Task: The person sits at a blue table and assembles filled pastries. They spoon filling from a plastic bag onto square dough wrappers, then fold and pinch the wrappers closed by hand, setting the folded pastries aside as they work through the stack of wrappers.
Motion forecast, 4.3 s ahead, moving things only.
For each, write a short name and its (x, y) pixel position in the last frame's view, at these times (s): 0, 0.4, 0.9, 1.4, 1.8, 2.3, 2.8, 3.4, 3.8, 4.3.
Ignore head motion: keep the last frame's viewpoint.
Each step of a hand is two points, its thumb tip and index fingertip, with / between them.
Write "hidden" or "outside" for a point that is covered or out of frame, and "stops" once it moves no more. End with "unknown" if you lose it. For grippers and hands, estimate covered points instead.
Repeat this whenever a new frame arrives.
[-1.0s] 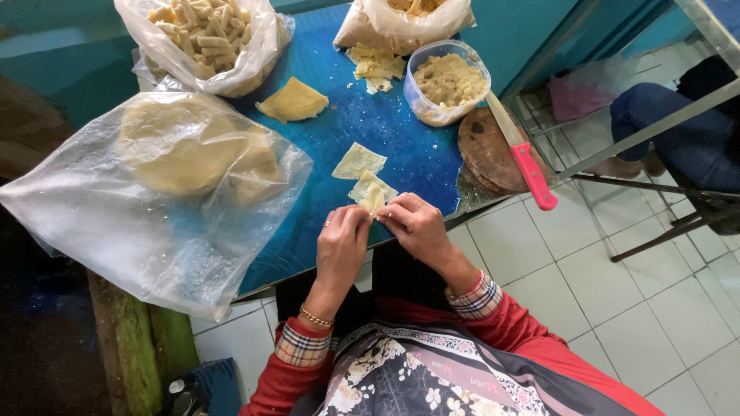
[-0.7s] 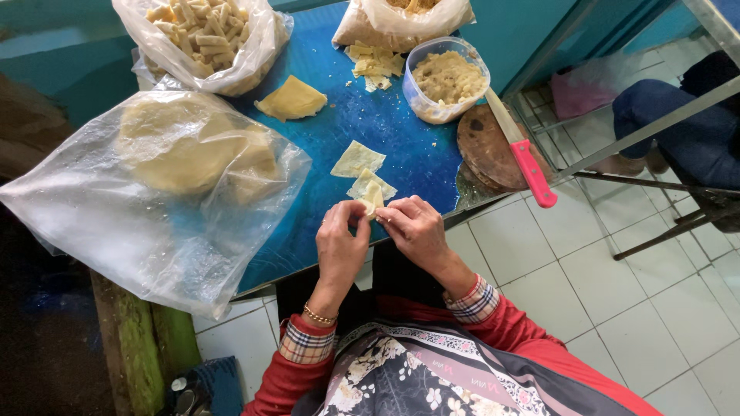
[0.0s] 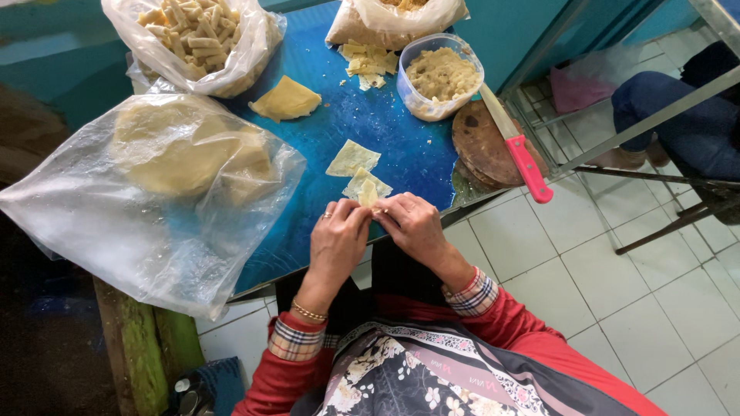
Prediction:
left hand: (368, 218)/(367, 215) (369, 206)/(365, 205) (369, 209)/(366, 207) (369, 200)/(362, 200) (368, 196)/(365, 197) (366, 199)/(361, 198) (367, 199)/(365, 197) (367, 191)/(364, 191) (366, 194)/(371, 192) (359, 189)/(364, 186)
right hand: (375, 214)/(378, 206) (377, 206)/(380, 199) (375, 203)/(379, 201) (376, 201)/(379, 196) (376, 202)/(378, 194) (379, 189)/(378, 184) (378, 182)/(377, 179) (382, 196)/(378, 191) (396, 219)/(380, 205) (379, 208)/(377, 196)

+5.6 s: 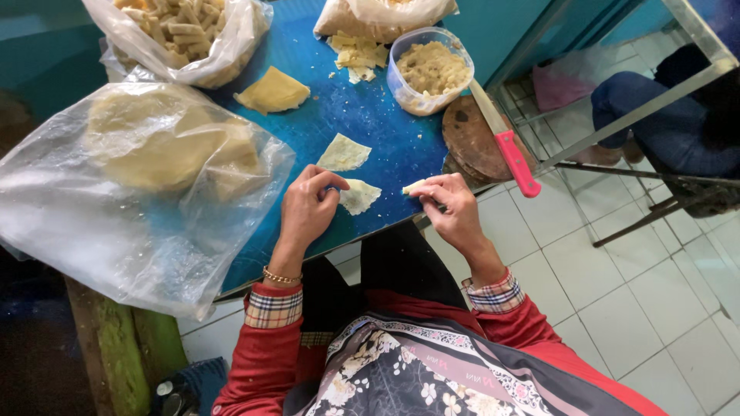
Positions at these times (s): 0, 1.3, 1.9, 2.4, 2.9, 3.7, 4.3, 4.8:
square dough wrapper with filling: (414, 187) (409, 189) (400, 182) (399, 183) (369, 109) hidden hidden hidden
small filling spoon: hidden hidden hidden hidden hidden hidden outside (409, 2)
left hand: (333, 190)/(344, 186) (402, 189)/(398, 189) (394, 182)/(390, 178) (395, 182)/(397, 178) (347, 215)/(345, 208) (350, 219)/(346, 221) (344, 228)/(338, 229) (334, 211)/(330, 206)
right hand: (423, 197)/(415, 190) (420, 187)/(419, 177) (404, 188)/(406, 185) (404, 190)/(406, 180) (378, 104)/(377, 93) outside outside outside

